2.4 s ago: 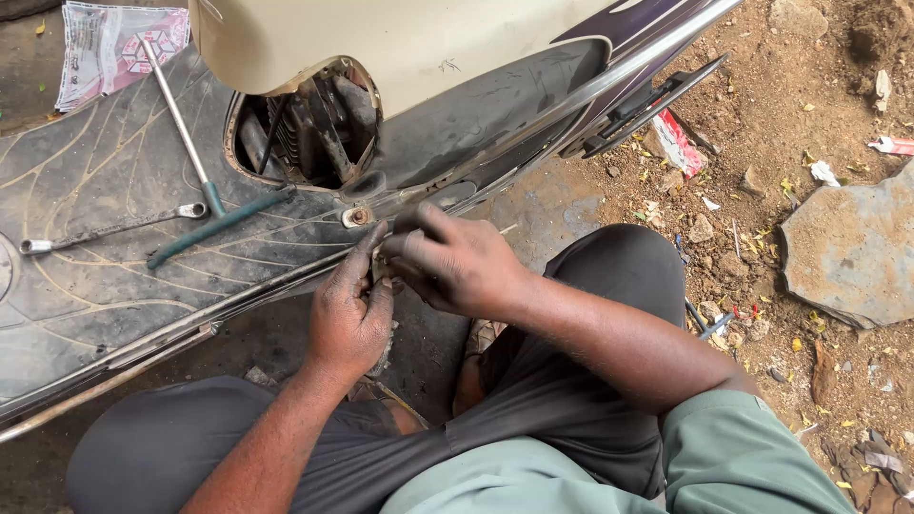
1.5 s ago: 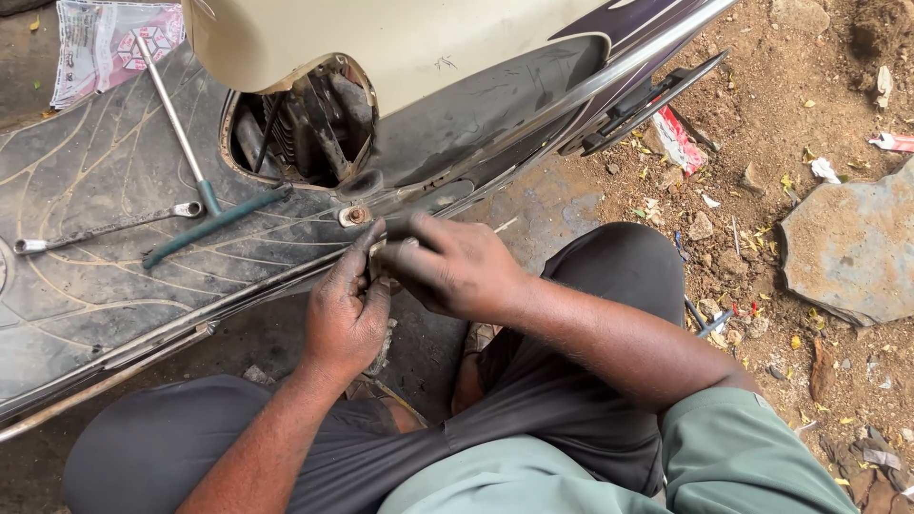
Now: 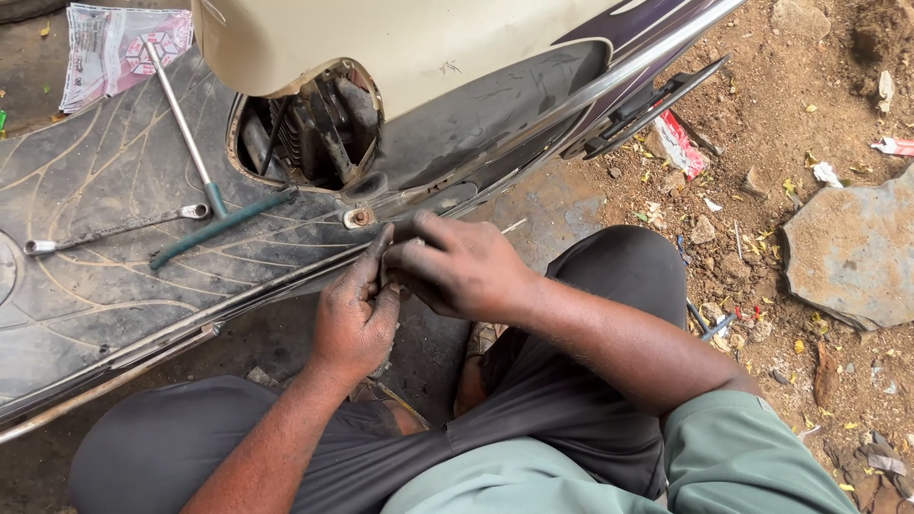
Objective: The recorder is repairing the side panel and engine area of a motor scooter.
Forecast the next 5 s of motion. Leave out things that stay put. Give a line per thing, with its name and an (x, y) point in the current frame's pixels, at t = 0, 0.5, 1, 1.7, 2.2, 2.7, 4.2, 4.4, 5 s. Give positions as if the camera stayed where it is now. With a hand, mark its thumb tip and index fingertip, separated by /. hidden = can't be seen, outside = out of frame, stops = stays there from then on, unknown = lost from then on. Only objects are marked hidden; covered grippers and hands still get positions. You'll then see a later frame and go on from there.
green-handled screwdriver: (510, 228) (518, 227) (518, 224) (519, 224) (514, 219) (506, 220) (416, 261) stops
small metal bracket with screw: (386, 271) (391, 267) (391, 267) (393, 267) (390, 264) (389, 265) (367, 238) stops
left hand: (393, 287)/(386, 225) (396, 288)/(388, 225) (394, 288)/(388, 223) (399, 288)/(385, 220) (390, 281)/(373, 209) (397, 281)/(372, 206) (375, 240)/(379, 221) stops
right hand: (392, 282)/(396, 256) (391, 283)/(412, 252) (391, 280)/(407, 252) (397, 290)/(413, 246) (393, 275)/(415, 249) (390, 274)/(405, 252) (467, 278)/(482, 261) (466, 279)/(482, 265) (464, 294)/(474, 287)

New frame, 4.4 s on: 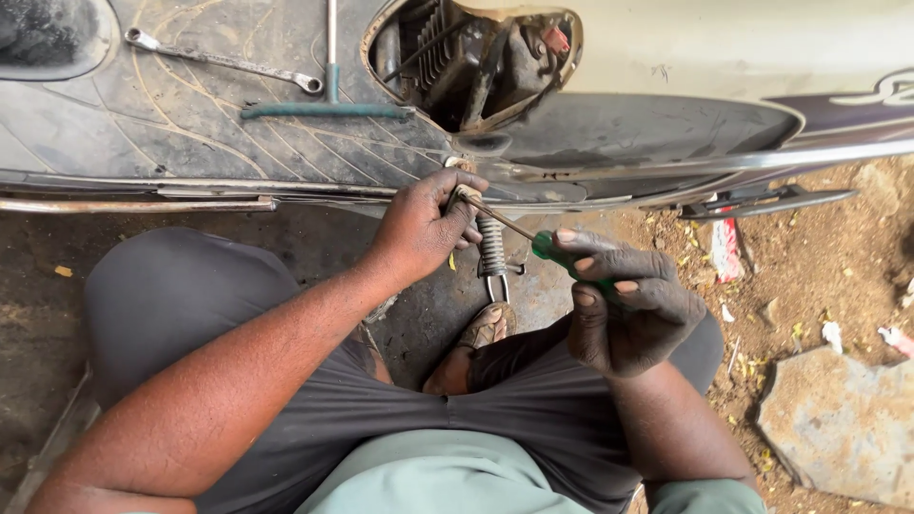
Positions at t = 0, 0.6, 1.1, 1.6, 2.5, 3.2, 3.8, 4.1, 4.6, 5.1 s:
green-handled screwdriver: (541, 243) (532, 249) (538, 249) (531, 233) (481, 217) (491, 211) (489, 202) stops
small metal bracket with screw: (464, 197) (467, 197) (466, 196) (450, 185) (407, 135) (399, 146) (400, 150) (400, 151) (396, 149) (393, 145)
left hand: (472, 202)/(484, 188) (469, 206)/(484, 187) (470, 204)/(485, 187) (452, 194)/(466, 173) (399, 146)/(414, 114) (401, 155)/(409, 129) (401, 160)/(409, 139) (406, 162)/(408, 139) (400, 157)/(402, 138) (397, 154)/(399, 134)
right hand: (582, 284)/(622, 279) (564, 297)/(585, 296) (578, 299)/(596, 301) (551, 259)/(588, 227) (498, 238)/(490, 211) (507, 244)/(519, 188) (508, 233)/(556, 184) (519, 233)/(579, 176) (521, 230)/(557, 172) (517, 224)/(556, 171)

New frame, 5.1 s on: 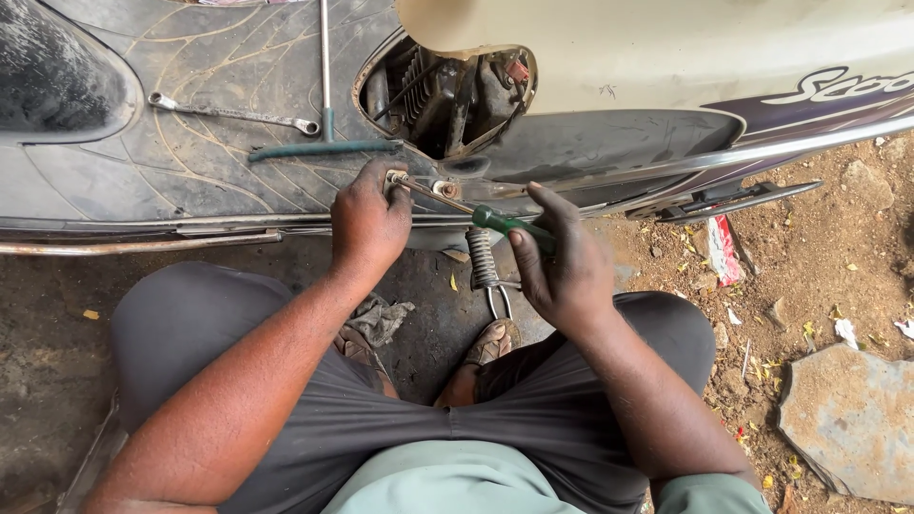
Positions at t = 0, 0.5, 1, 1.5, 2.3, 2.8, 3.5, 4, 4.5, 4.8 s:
green-handled screwdriver: (481, 216) (484, 215) (482, 213) (484, 215) (508, 215) (492, 214) (503, 203) stops
left hand: (400, 187)/(401, 169) (401, 186)/(401, 171) (403, 184)/(401, 171) (404, 189)/(405, 172) (420, 188)/(421, 172) (410, 187)/(407, 168) stops
right hand: (512, 236)/(539, 186) (517, 237)/(552, 185) (511, 241)/(543, 185) (508, 237)/(538, 195) (539, 227)/(557, 220) (511, 239)/(526, 237) (520, 226)/(575, 166) (535, 223)/(597, 159) stops

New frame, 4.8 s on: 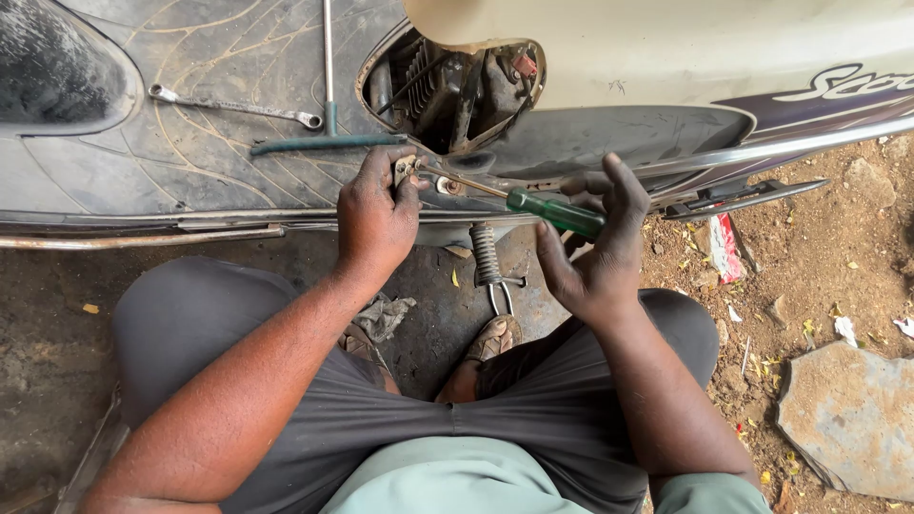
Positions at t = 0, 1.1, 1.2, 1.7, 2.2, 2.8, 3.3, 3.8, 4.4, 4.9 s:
green-handled screwdriver: (514, 198) (508, 201) (512, 199) (513, 197) (507, 202) (507, 204) (508, 205) (510, 205) (535, 230) (583, 298)
small metal bracket with screw: (404, 170) (398, 170) (401, 169) (402, 170) (401, 176) (409, 179) (413, 183) (416, 184) (420, 189) (427, 217)
left hand: (409, 178)/(409, 155) (404, 179)/(403, 155) (406, 178)/(406, 156) (408, 176)/(406, 155) (414, 177)/(418, 158) (420, 183)/(418, 171) (427, 186)/(420, 174) (428, 187)/(423, 179) (434, 192)/(426, 181) (445, 249)/(459, 252)
right hand: (539, 218)/(609, 160) (551, 217)/(588, 166) (546, 223)/(597, 168) (552, 220)/(600, 171) (543, 224)/(589, 174) (529, 234)/(594, 169) (539, 230)/(597, 165) (544, 226)/(599, 166) (563, 242)/(589, 229) (461, 278)/(467, 221)

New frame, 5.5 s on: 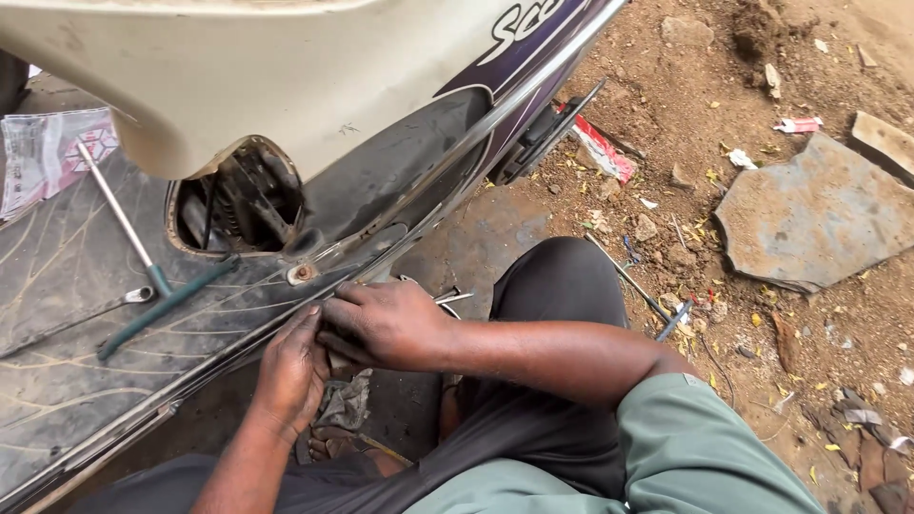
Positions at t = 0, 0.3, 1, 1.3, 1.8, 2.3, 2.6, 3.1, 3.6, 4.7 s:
green-handled screwdriver: (453, 298) (353, 326) (356, 318) (356, 317) (358, 316) hidden hidden hidden hidden hidden
left hand: (310, 309)/(334, 299) (316, 316)/(345, 313) (308, 309)/(319, 317) (310, 308)/(327, 314) (311, 308)/(327, 315) (307, 311)/(321, 319) (306, 309)/(320, 319) (303, 309)/(323, 316) (302, 307)/(317, 319) (301, 305)/(307, 310)
right hand: (329, 346)/(332, 313) (340, 338)/(334, 309) (328, 338)/(344, 310) (329, 338)/(340, 313) (325, 336)/(341, 317) (329, 330)/(330, 311) (331, 330)/(334, 319) (325, 343)/(335, 316) (332, 334)/(335, 318) (338, 323)/(333, 297)

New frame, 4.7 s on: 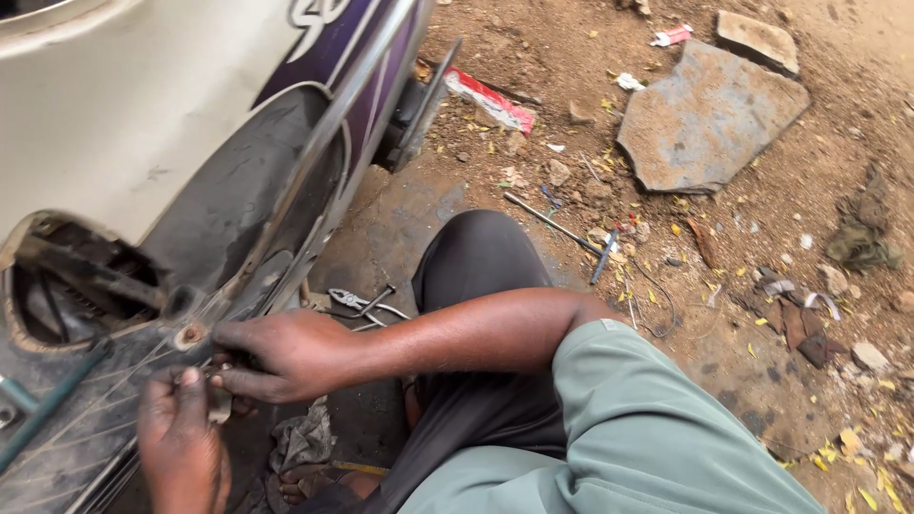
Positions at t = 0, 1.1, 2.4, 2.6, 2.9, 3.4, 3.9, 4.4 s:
green-handled screwdriver: hidden hidden hidden hidden (273, 315) (290, 312) (306, 310) (323, 297)
small metal bracket with screw: (217, 398) (203, 394) (184, 419) (173, 410) (175, 407) (166, 413) (170, 431) (175, 421)
left hand: (189, 371)/(198, 373) (159, 404)/(173, 370) (197, 409)/(209, 390) (196, 405)/(206, 393) (193, 400)/(203, 391) (195, 400)/(193, 393) (198, 406)/(189, 405) (201, 403)/(185, 395)
right hand: (222, 385)/(214, 357) (202, 391)/(194, 354) (172, 412)/(155, 392) (165, 408)/(153, 385) (173, 404)/(141, 388) (166, 405)/(164, 384) (148, 412)/(181, 369) (166, 402)/(176, 363)

